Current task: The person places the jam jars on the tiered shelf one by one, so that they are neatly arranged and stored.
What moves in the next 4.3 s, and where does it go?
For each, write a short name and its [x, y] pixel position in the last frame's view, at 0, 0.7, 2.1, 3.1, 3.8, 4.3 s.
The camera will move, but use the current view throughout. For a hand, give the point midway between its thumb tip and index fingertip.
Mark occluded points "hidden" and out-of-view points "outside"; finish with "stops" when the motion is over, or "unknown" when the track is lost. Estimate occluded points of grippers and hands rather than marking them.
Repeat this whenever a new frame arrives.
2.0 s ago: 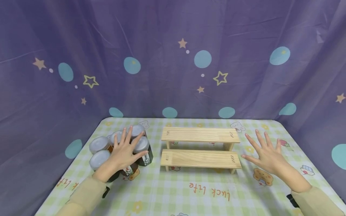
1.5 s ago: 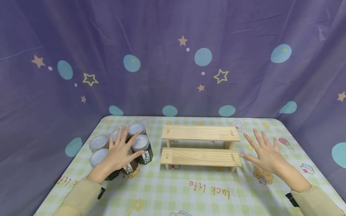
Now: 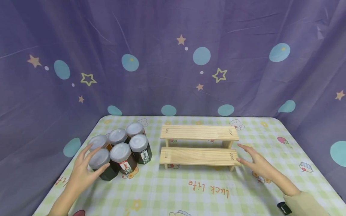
dark jam jar with silver lid: [103, 164] [103, 164] [104, 164] [96, 163] [90, 146] [106, 135]
left hand: [102, 156] [97, 159] [98, 160] [91, 157] [83, 139] [101, 128]

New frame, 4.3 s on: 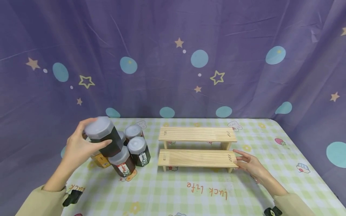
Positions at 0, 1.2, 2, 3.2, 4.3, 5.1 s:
dark jam jar with silver lid: [104, 137] [163, 126] [192, 124] [217, 123] stops
left hand: [99, 130] [159, 120] [191, 117] [216, 117] [218, 117] [206, 122]

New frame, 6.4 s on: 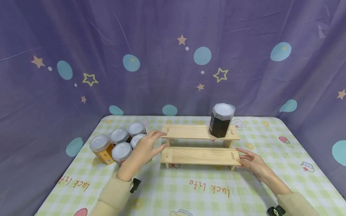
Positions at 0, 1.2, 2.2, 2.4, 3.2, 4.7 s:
left hand: [163, 140] [129, 148] [120, 151] [120, 152] [122, 154] [117, 152]

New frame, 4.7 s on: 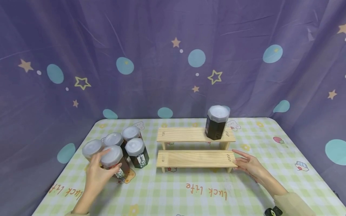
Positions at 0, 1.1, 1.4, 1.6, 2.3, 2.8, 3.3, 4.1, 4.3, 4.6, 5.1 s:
red jam jar with red and white label: [116, 163] [112, 144] [115, 139] [119, 134] [139, 128] [156, 124] [169, 122] [187, 123] [190, 123] [193, 123] [195, 122]
left hand: [111, 158] [107, 139] [112, 133] [116, 129] [137, 122] [154, 118] [168, 116] [186, 116] [190, 117] [192, 117] [195, 116]

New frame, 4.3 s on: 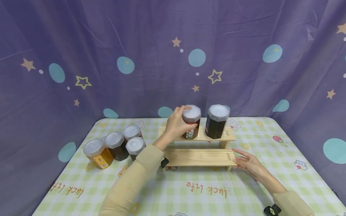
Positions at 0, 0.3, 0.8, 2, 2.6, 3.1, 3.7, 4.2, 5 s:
left hand: [190, 116] [193, 116] [195, 115] [185, 117] [175, 127] [159, 133] [144, 140] [135, 145] [132, 148]

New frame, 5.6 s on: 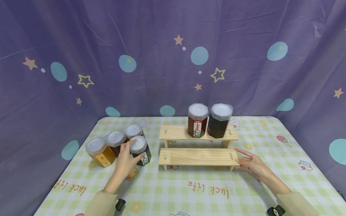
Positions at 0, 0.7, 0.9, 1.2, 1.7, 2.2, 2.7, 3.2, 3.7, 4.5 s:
dark jam jar with black and white label: [140, 151] [140, 151] [140, 151] [140, 151] [141, 152] [141, 151] [142, 146] [145, 135] [155, 126] [172, 122]
left hand: [136, 147] [138, 146] [138, 146] [138, 146] [138, 147] [138, 146] [139, 141] [143, 129] [153, 121] [169, 116]

